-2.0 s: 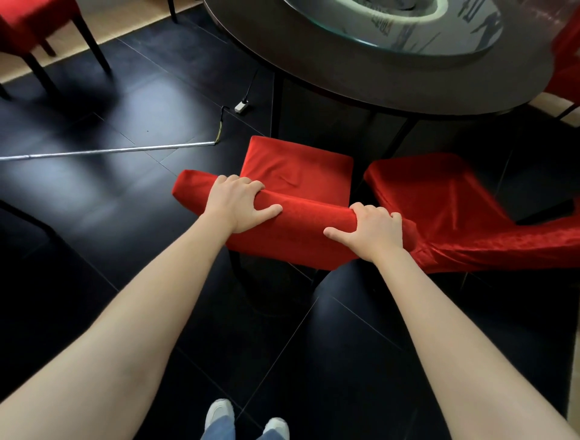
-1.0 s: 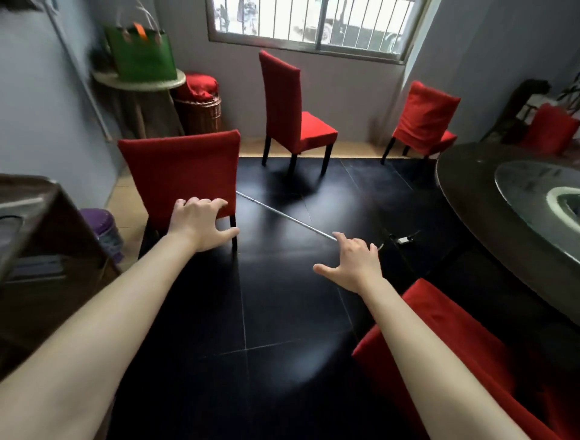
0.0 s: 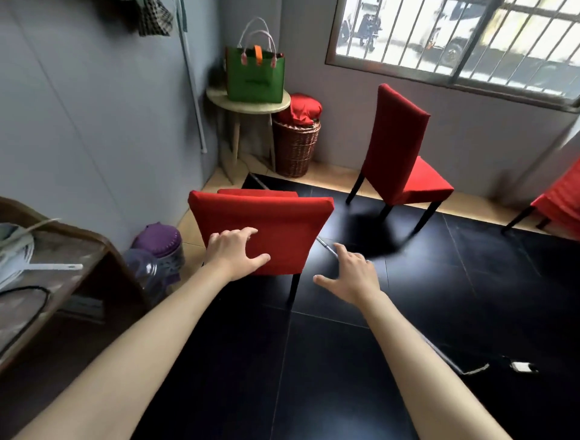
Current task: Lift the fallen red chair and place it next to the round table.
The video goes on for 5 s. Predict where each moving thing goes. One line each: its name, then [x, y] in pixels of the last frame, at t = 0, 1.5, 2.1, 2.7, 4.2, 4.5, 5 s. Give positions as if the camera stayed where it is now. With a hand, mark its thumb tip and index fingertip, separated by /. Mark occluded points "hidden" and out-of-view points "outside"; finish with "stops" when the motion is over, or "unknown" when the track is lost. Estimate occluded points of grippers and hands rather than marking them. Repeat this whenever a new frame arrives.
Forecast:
red covered dining chair: [263, 227] [260, 219] [257, 225] [259, 232] [266, 253] [265, 258] [267, 266]
left hand: [270, 253]/[255, 227] [261, 202]/[246, 191] [264, 209]/[248, 204] [262, 222]/[246, 215] [244, 240]/[234, 234] [239, 244]/[231, 237] [231, 248]/[229, 241]
right hand: [313, 274]/[334, 245] [278, 208]/[292, 206] [283, 211]/[294, 208] [281, 226]/[296, 221] [258, 257]/[286, 257] [251, 263]/[280, 264] [240, 271]/[275, 276]

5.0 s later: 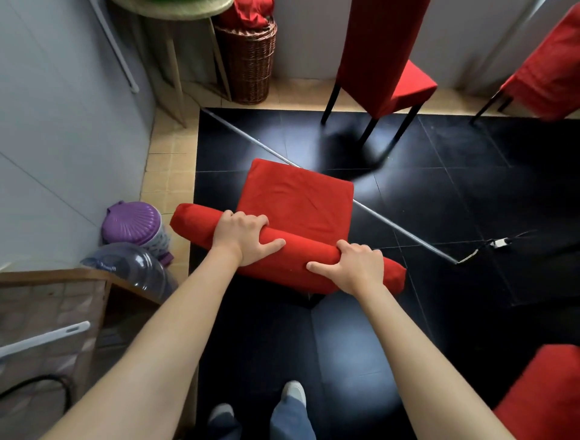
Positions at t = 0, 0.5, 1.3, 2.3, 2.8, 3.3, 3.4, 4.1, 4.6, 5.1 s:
red covered dining chair: [292, 229] [291, 215] [323, 173] [360, 180] [369, 195] [378, 226] [376, 230] [374, 244] [396, 230] [412, 215]
left hand: [284, 238]/[265, 223] [287, 227]/[268, 217] [327, 178]/[305, 177] [380, 190]/[347, 192] [382, 209]/[349, 208] [369, 232]/[345, 221] [366, 237]/[343, 225] [363, 239]/[344, 221] [394, 233]/[373, 220] [409, 221]/[386, 210]
right hand: [307, 264]/[337, 252] [312, 250]/[339, 241] [348, 199]/[369, 197] [404, 203]/[413, 194] [405, 222]/[420, 216] [395, 258]/[419, 259] [392, 263]/[418, 267] [380, 272]/[408, 283] [417, 263]/[439, 268] [429, 247]/[450, 261]

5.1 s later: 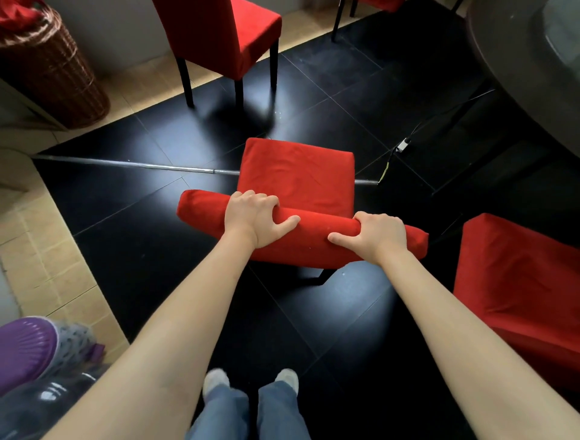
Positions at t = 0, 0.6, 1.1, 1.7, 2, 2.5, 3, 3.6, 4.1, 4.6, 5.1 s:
red covered dining chair: [299, 205] [311, 223] [317, 236] [332, 226] [341, 217] [357, 204] [364, 201] [360, 201] [366, 198] [370, 196] [374, 199]
left hand: [297, 216]/[273, 209] [280, 242]/[266, 226] [269, 251]/[262, 233] [302, 224]/[291, 209] [323, 202]/[310, 192] [358, 172]/[341, 166] [374, 169]/[356, 164] [358, 168]/[337, 165] [364, 154]/[339, 155] [378, 141]/[353, 142] [384, 143]/[358, 145]
right hand: [328, 236]/[357, 229] [305, 276]/[342, 283] [290, 288]/[331, 295] [320, 257]/[356, 267] [342, 234]/[374, 245] [378, 199]/[404, 214] [395, 194]/[419, 209] [388, 203]/[411, 219] [386, 193]/[410, 213] [401, 176]/[419, 200] [408, 179]/[425, 205]

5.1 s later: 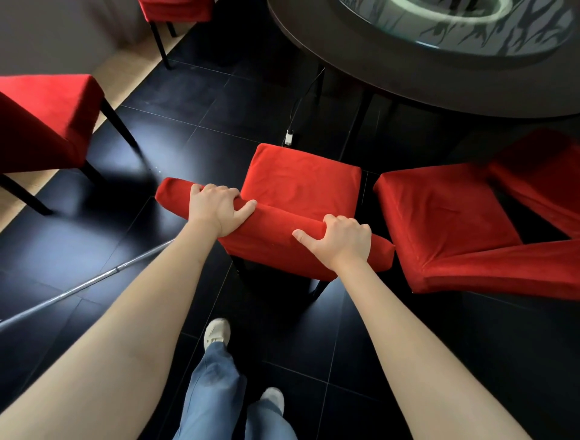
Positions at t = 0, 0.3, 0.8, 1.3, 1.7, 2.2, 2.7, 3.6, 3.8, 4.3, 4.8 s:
red covered dining chair: [290, 211] [285, 213] [56, 126] stops
red covered dining chair: [41, 124] [41, 124] [41, 124] [41, 124] [41, 124] [41, 124] [41, 124] [46, 127] [50, 130] [61, 139] [73, 139]
left hand: [254, 199]/[233, 206] [230, 202]/[216, 196] [91, 189]/[75, 172] outside outside outside outside outside outside outside outside
right hand: [296, 229]/[328, 233] [291, 228]/[324, 227] [169, 184]/[213, 171] outside/[6, 120] outside outside outside outside outside outside outside

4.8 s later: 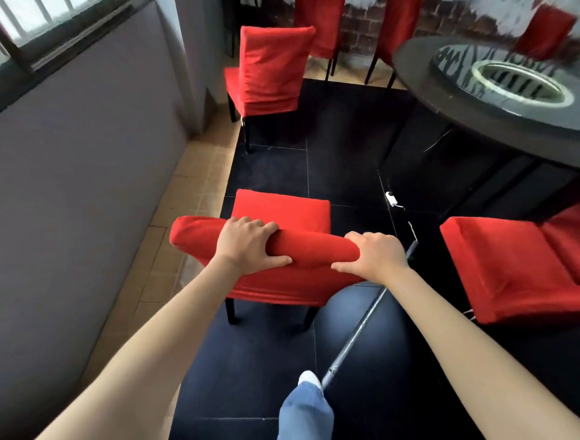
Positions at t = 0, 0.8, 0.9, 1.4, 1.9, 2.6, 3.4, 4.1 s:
red covered dining chair: [285, 249] [298, 226] [296, 226] [297, 229] [304, 250] [311, 245] [326, 216] [321, 211]
left hand: [291, 259]/[272, 228] [316, 213]/[293, 193] [314, 211]/[293, 191] [299, 218]/[280, 196] [279, 242]/[272, 213] [289, 230]/[285, 204] [310, 174]/[309, 159] [288, 158]/[293, 146]
right hand: [331, 266]/[346, 239] [349, 217]/[366, 197] [347, 216]/[361, 192] [336, 225]/[362, 209] [314, 263]/[354, 258] [322, 250]/[363, 250] [335, 193]/[371, 199] [310, 179]/[346, 189]

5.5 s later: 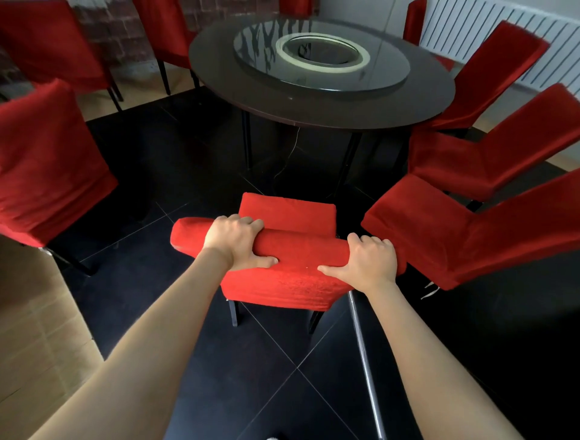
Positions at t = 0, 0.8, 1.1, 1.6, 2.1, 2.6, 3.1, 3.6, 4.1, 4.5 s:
red covered dining chair: [287, 254] [286, 223] [282, 231] [289, 246] [289, 246] [289, 246] hidden hidden hidden hidden
left hand: [278, 259]/[258, 229] [275, 227]/[254, 204] [270, 226]/[257, 188] [156, 206]/[129, 168] [4, 172]/outside [17, 130]/outside outside [6, 113]/outside [12, 122]/outside [9, 118]/outside
right hand: [318, 265]/[358, 256] [312, 234]/[345, 220] [313, 236]/[337, 198] [227, 205]/[242, 158] [98, 165]/[121, 129] [63, 130]/[73, 102] [33, 110]/[30, 83] [38, 108]/[22, 83] [40, 113]/[29, 101] [39, 115]/[34, 104]

